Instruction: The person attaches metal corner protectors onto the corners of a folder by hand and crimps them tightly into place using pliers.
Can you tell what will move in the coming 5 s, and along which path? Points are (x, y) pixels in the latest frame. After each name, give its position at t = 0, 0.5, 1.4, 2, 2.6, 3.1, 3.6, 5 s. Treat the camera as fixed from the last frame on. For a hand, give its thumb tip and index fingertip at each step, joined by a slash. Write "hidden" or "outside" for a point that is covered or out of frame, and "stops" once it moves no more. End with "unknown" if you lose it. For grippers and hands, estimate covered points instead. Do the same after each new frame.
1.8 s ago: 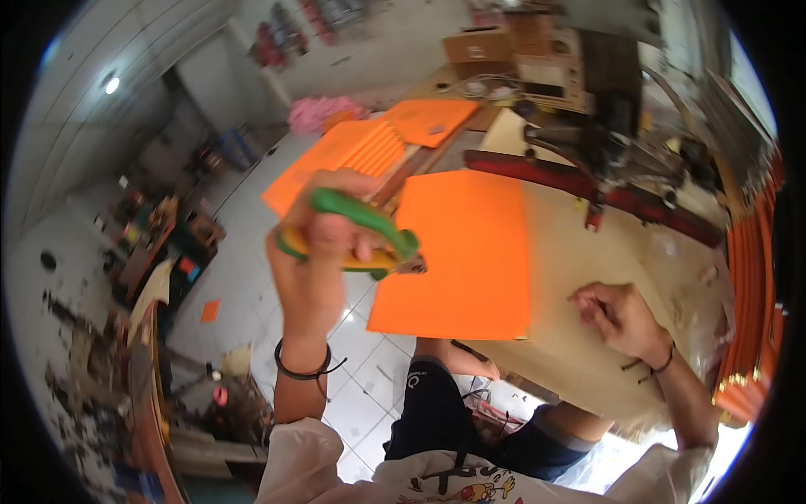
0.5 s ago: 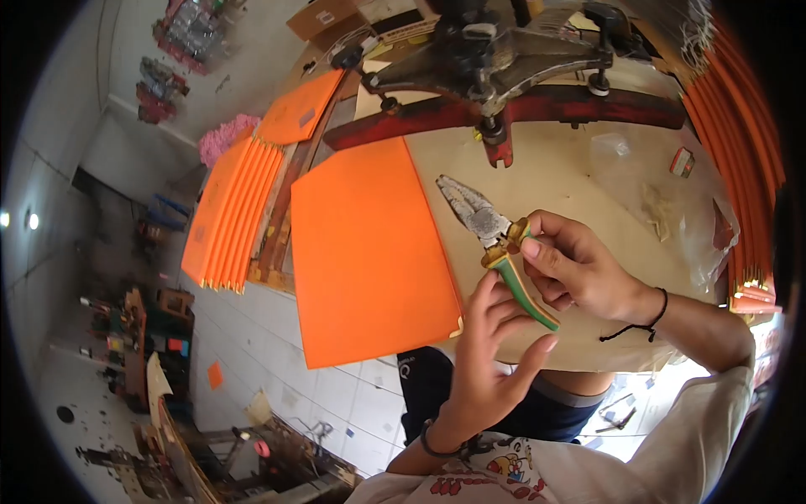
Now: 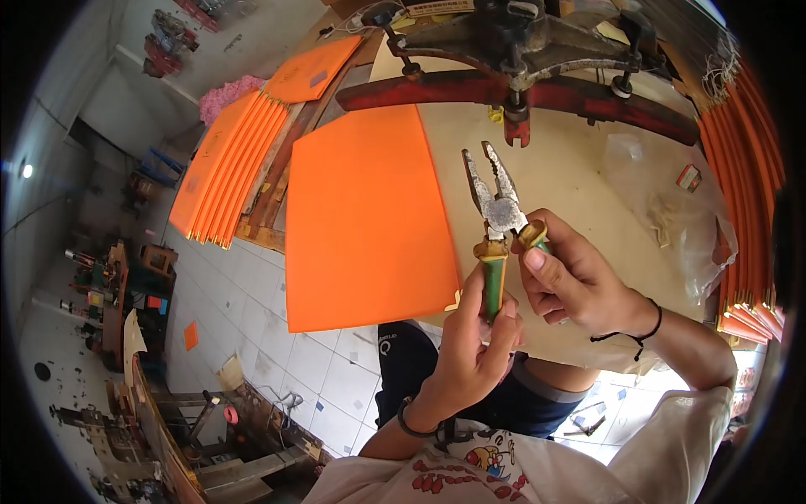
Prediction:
pliers with green and yellow handles: (505, 227) (486, 255) (507, 219) (550, 213) (545, 216) (543, 217) (539, 218) (534, 220)
left hand: (513, 307)/(498, 260) (538, 313)/(508, 288) (513, 273)/(512, 227) (508, 241)/(542, 257) (519, 246)/(542, 244) (518, 245)/(539, 250) (516, 249)/(534, 259) (559, 267)/(554, 245)
right hand: (532, 250)/(513, 257) (511, 285)/(506, 275) (545, 234)/(521, 220) (567, 182)/(539, 185) (558, 190)/(544, 198) (551, 195)/(546, 204) (551, 199)/(546, 206) (558, 194)/(545, 205)

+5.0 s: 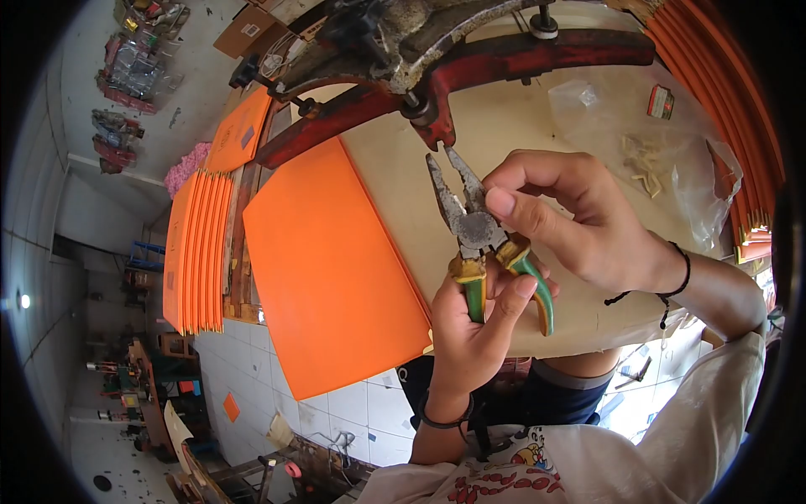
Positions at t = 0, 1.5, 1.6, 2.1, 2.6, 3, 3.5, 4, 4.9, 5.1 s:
left hand: (529, 281)/(518, 253) (525, 282)/(510, 256) (523, 284)/(509, 255) (528, 280)/(502, 303) (524, 281)/(511, 258) (520, 278)/(508, 252) (519, 276)/(505, 248) (517, 275)/(501, 245) (525, 281)/(509, 254) (522, 280)/(505, 253)
right hand: (495, 206)/(488, 218) (496, 222)/(493, 221) (494, 220)/(487, 214) (496, 231)/(490, 225) (495, 224)/(487, 216) (500, 209)/(487, 216) (500, 208)/(487, 216) (497, 208)/(487, 218) (499, 215)/(485, 220) (503, 215)/(489, 220)

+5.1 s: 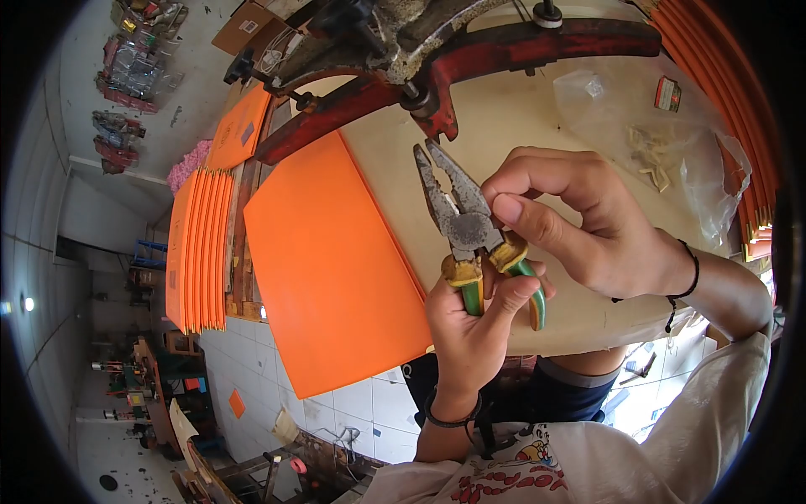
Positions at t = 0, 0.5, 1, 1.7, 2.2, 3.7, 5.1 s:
pliers with green and yellow handles: (475, 239) (461, 256) (467, 264) (469, 255) (463, 266) (487, 248) (523, 238)
left hand: (528, 277)/(511, 248) (502, 289)/(524, 286) (463, 327)/(515, 284) (471, 311)/(516, 281) (476, 333)/(504, 251) (544, 294)/(529, 261) (591, 321)/(542, 261)
right hand: (508, 209)/(494, 215) (507, 212)/(487, 222) (504, 241)/(488, 242) (505, 236)/(497, 237) unknown

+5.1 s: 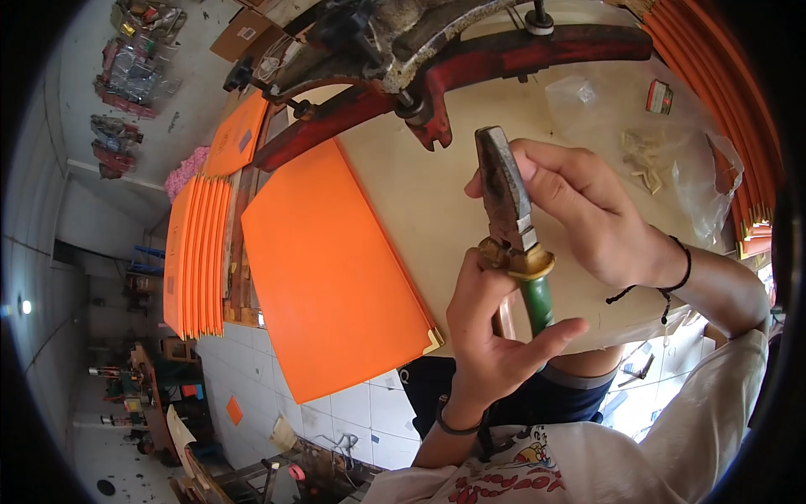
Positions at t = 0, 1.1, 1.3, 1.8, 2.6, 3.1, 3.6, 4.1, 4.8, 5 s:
pliers with green and yellow handles: (515, 242) (523, 222) (522, 222) (505, 245) (489, 248) (484, 241) (479, 244) (479, 243) (452, 263) (462, 268)
left hand: (584, 322)/(534, 264) (580, 282)/(544, 302) (576, 283)/(543, 302) (491, 332)/(530, 255) (526, 329)/(504, 258) (533, 302)/(506, 268) (535, 298)/(502, 273) (540, 298)/(497, 283) (460, 332)/(485, 242) (481, 334)/(493, 245)
right hand: (518, 161)/(481, 195) (518, 143)/(484, 198) (514, 149)/(482, 199) (496, 189)/(506, 210) (494, 205)/(476, 195) (497, 213)/(473, 197) (488, 225)/(464, 202) (496, 227)/(471, 212) (491, 264)/(465, 199) (490, 272)/(472, 215)

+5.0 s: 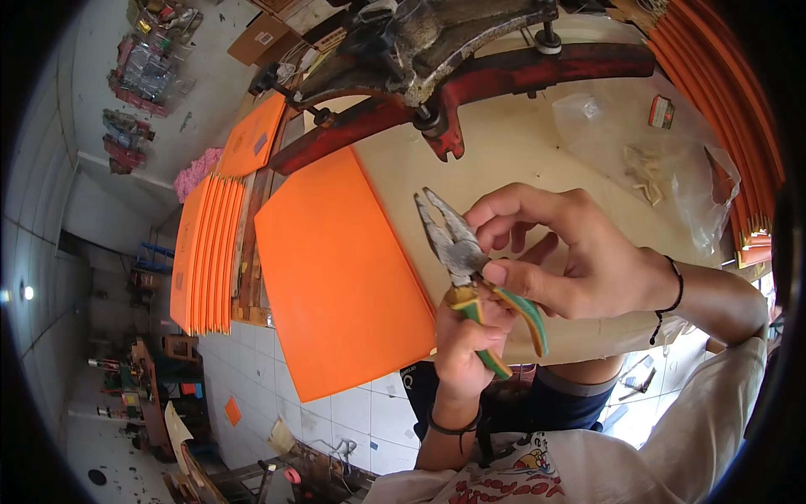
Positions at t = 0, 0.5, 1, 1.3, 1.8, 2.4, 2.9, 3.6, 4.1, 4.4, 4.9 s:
pliers with green and yellow handles: (471, 271) (499, 281) (501, 283) (506, 282) (507, 281) (510, 288) (507, 286) (503, 282) (501, 274) stops
left hand: (486, 334)/(500, 251) (515, 329)/(519, 251) (518, 325)/(518, 256) (541, 312)/(520, 263) (542, 309)/(527, 268) (555, 315)/(536, 277) (560, 315)/(534, 278) (557, 306)/(530, 268) (548, 298)/(521, 256) (551, 298)/(524, 251) (551, 297)/(529, 258)
right hand: (497, 274)/(481, 221) (498, 272)/(483, 215) (496, 288)/(474, 202) (500, 281)/(478, 202) (501, 272)/(491, 208) (502, 284)/(495, 219) (491, 284)/(502, 248) (491, 286)/(496, 244) (493, 289)/(489, 227) (494, 285)/(489, 223) (495, 281)/(494, 221)

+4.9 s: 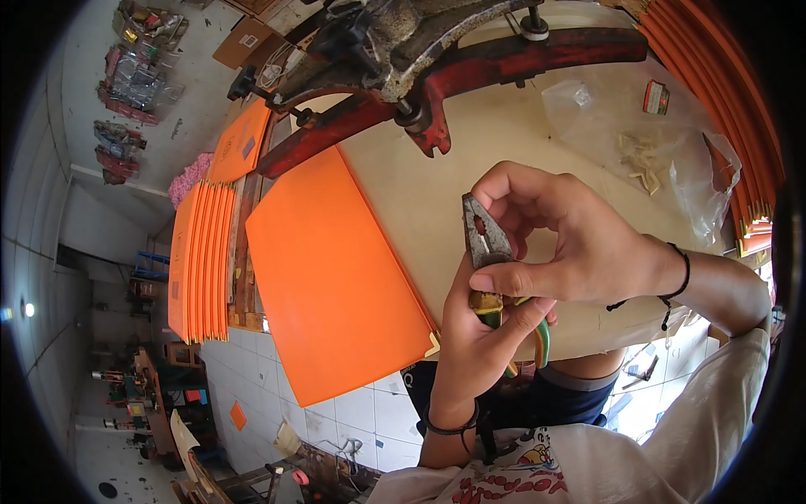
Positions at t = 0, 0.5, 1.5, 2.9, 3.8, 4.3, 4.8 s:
pliers with green and yellow handles: (496, 272) (504, 276) (511, 282) (510, 286) (523, 291) (526, 276) (505, 302)
left hand: (547, 295)/(523, 254) (552, 297)/(526, 258) (560, 297)/(530, 263) (559, 302)/(524, 244) (563, 310)/(534, 280) (558, 319)/(526, 266) (426, 375)/(395, 340)
right hand: (487, 281)/(485, 218) (489, 264)/(499, 231) (513, 238)/(512, 224) (492, 247)/(494, 233) (513, 222)/(501, 248) (497, 300)/(491, 263) (486, 293)/(498, 280)

